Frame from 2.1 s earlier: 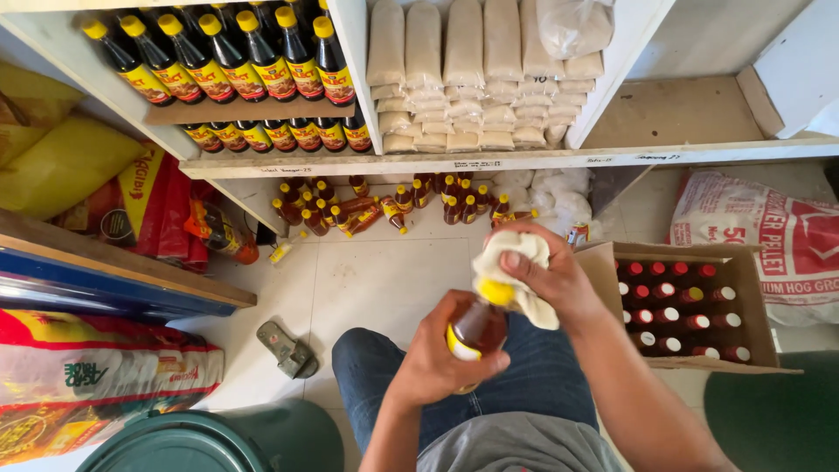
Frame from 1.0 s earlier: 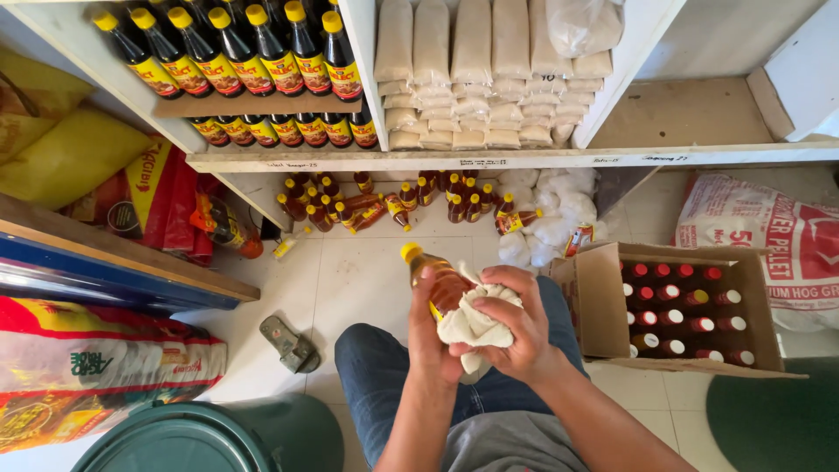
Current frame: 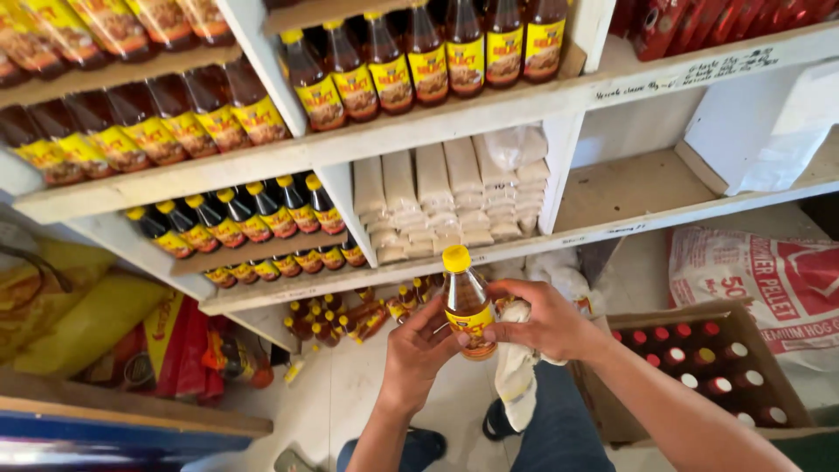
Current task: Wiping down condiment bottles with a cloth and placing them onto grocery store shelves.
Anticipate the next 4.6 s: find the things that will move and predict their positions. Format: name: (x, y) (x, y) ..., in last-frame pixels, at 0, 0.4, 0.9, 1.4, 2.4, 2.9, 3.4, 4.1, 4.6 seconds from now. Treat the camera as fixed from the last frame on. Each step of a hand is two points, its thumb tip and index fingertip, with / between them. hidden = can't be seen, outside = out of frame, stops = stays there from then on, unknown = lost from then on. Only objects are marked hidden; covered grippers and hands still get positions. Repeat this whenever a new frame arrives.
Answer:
cream wiping cloth: (516, 367) (517, 232) (483, 43) (463, 15) (472, 44) (522, 389) (541, 417) (456, 367) (437, 361)
amber sauce bottle with yellow cap: (468, 304) (467, 150) outside outside outside hidden hidden hidden hidden
amber sauce bottle with yellow cap: (397, 309) (397, 309) (397, 309) (397, 309) (397, 309) (397, 309) (397, 309) (397, 309) (407, 330)
left hand: (462, 341)/(451, 297) (456, 193)/(443, 157) outside outside (422, 228)/(431, 225) unknown
right hand: (488, 337)/(485, 299) (489, 189)/(486, 149) outside outside outside (525, 381)/(512, 364) (527, 418)/(523, 410) (451, 363)/(428, 352) (437, 359)/(422, 348)

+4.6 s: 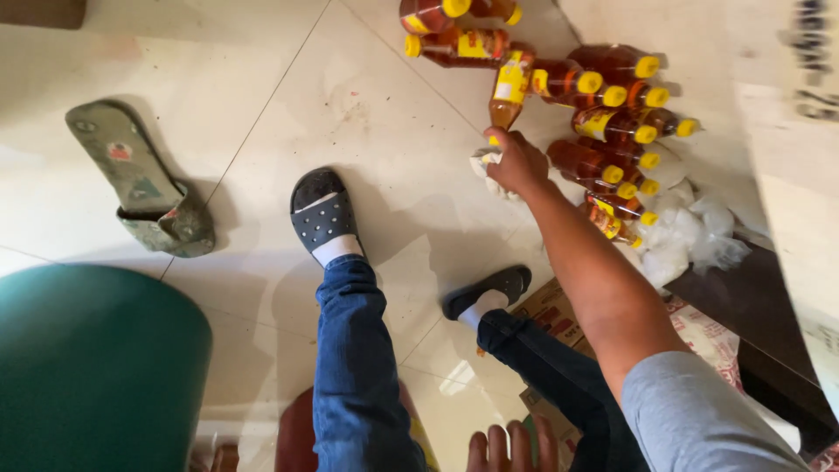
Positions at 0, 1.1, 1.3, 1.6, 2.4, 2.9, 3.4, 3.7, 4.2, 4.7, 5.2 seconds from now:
cream wiping cloth: (490, 170) outside outside hidden hidden hidden hidden hidden hidden hidden hidden
amber sauce bottle with yellow cap: (509, 92) hidden outside hidden hidden hidden hidden hidden hidden hidden hidden
left hand: (528, 427)/(534, 418) outside outside outside outside outside outside unknown
right hand: (493, 167)/(488, 134) outside outside unknown

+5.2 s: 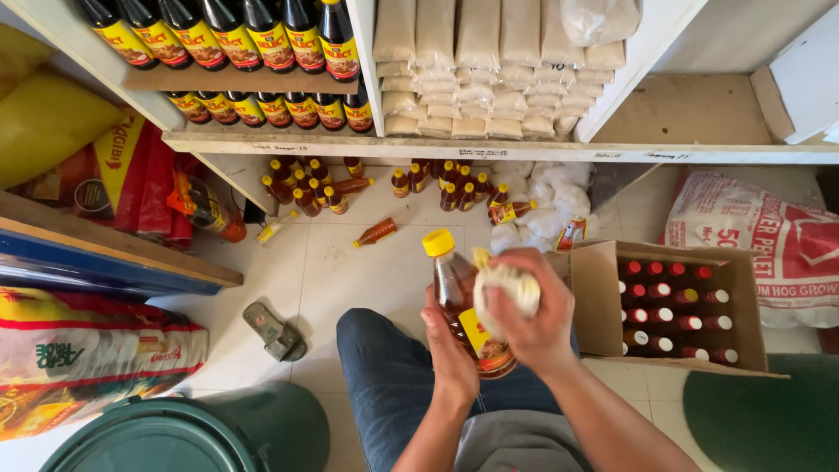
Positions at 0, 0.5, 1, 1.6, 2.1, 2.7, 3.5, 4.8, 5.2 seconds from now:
cream wiping cloth: (505, 291) (504, 281) (503, 287) (500, 321) (491, 317) (482, 317) (502, 281) (480, 365) (516, 334)
amber sauce bottle with yellow cap: (471, 308) (467, 306) (458, 304) (437, 295) (442, 298) (460, 294) (475, 317) (433, 302) (444, 311)
left hand: (422, 310)/(458, 270) (409, 312)/(448, 270) (399, 314)/(440, 264) (395, 302)/(433, 276) (437, 304)/(435, 277) (447, 304)/(455, 271) (430, 306)/(461, 279) (403, 295)/(435, 271) (408, 298)/(437, 283)
right hand: (486, 298)/(491, 271) (498, 287)/(494, 265) (493, 288)/(493, 269) (489, 331)/(495, 300) (475, 329)/(480, 296) (460, 327)/(476, 292) (490, 291)/(487, 266) (459, 377)/(475, 372) (494, 356)/(509, 311)

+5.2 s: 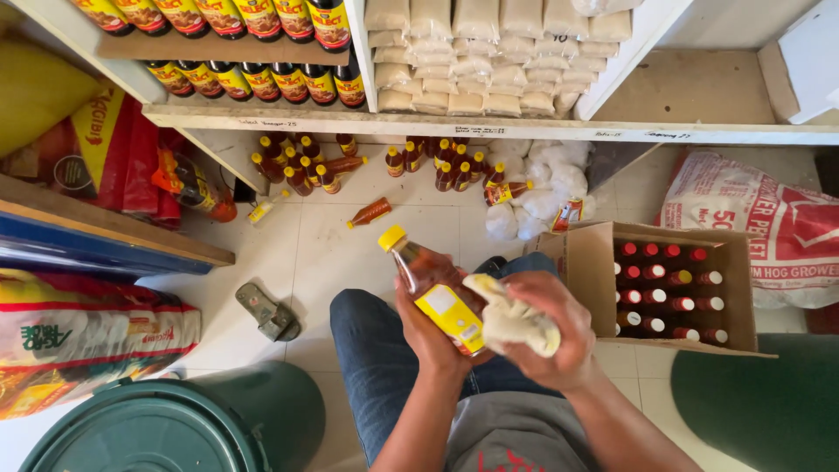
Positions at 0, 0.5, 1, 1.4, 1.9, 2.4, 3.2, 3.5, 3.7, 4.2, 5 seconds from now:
cream wiping cloth: (514, 320) (482, 307) (508, 275) (480, 341) (479, 338) (480, 337) (503, 312) (462, 351) (507, 329) (475, 348) (480, 337)
amber sauce bottle with yellow cap: (439, 295) (463, 300) (480, 331) (447, 289) (446, 289) (432, 285) (433, 301) (412, 293) (427, 300) (424, 292) (440, 296)
left hand: (402, 282)/(432, 267) (430, 307)/(455, 279) (463, 323)/(470, 273) (429, 292)/(444, 272) (413, 297)/(443, 269) (420, 279)/(422, 270) (386, 284)/(430, 271) (375, 288)/(412, 271) (394, 286)/(411, 261) (374, 279)/(425, 258) (413, 290)/(444, 278)
right hand: (491, 343)/(507, 297) (458, 324)/(488, 261) (482, 289)/(482, 252) (452, 341)/(471, 314) (453, 339)/(465, 310) (456, 341)/(463, 316) (489, 317)/(486, 297) (434, 378)/(442, 351) (489, 339)/(489, 302) (442, 386)/(473, 344) (464, 366)/(456, 317)

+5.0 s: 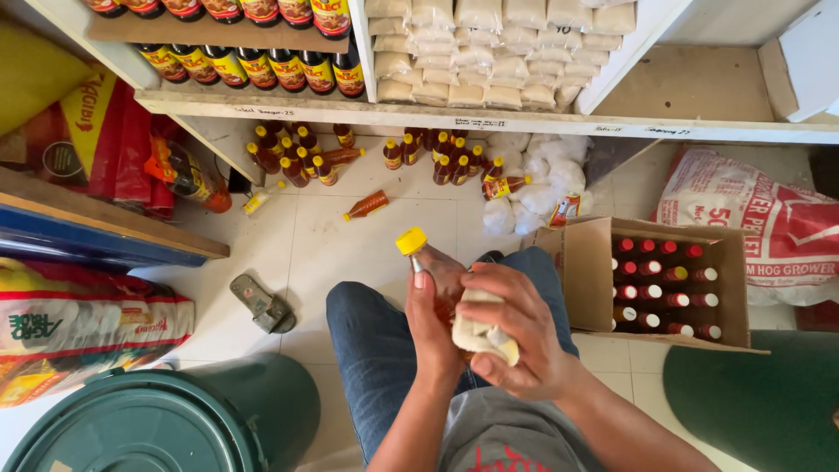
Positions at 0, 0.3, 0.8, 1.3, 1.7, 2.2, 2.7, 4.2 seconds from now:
cream wiping cloth: (484, 328) (516, 274) (522, 279) (532, 289) (548, 274) (525, 256) (467, 299) (637, 202)
amber sauce bottle with yellow cap: (443, 286) (490, 324) (493, 331) (487, 307) (493, 321) (465, 294) (421, 253) (582, 133)
left hand: (416, 279)/(447, 267) (446, 298)/(482, 277) (464, 306)/(491, 281) (510, 325)/(469, 276) (513, 345)/(476, 272) (487, 282)/(452, 244) (398, 237)/(417, 227) (581, 155)/(583, 78)
right hand: (466, 357)/(459, 307) (494, 293)/(511, 235) (483, 303)/(493, 246) (496, 294)/(506, 261) (522, 305)/(518, 244) (486, 261)/(489, 225) (438, 327)/(457, 291) (583, 189)/(592, 125)

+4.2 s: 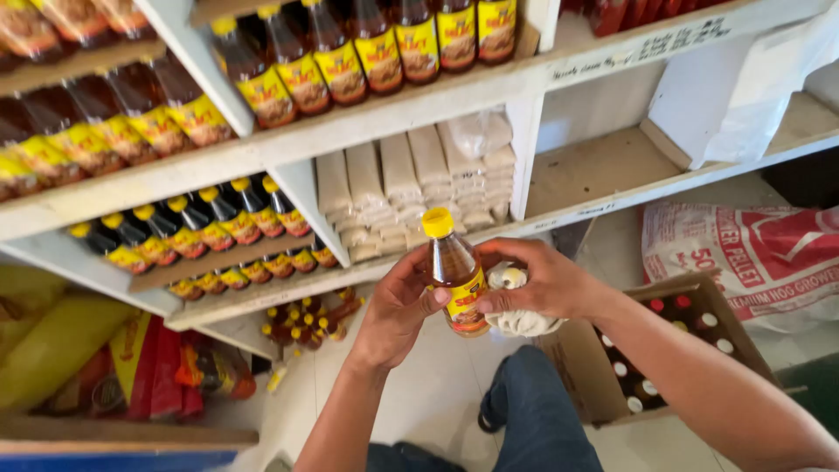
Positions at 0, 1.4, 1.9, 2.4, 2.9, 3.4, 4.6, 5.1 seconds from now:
cream wiping cloth: (520, 304) hidden hidden (516, 183) (507, 380) (433, 366) (413, 380) (426, 425)
amber sauce bottle with yellow cap: (380, 351) (380, 351) (380, 351) (380, 351) (380, 351) (380, 351) (464, 399) (504, 409)
left hand: (455, 294)/(443, 242) (330, 61)/(355, 56) unknown

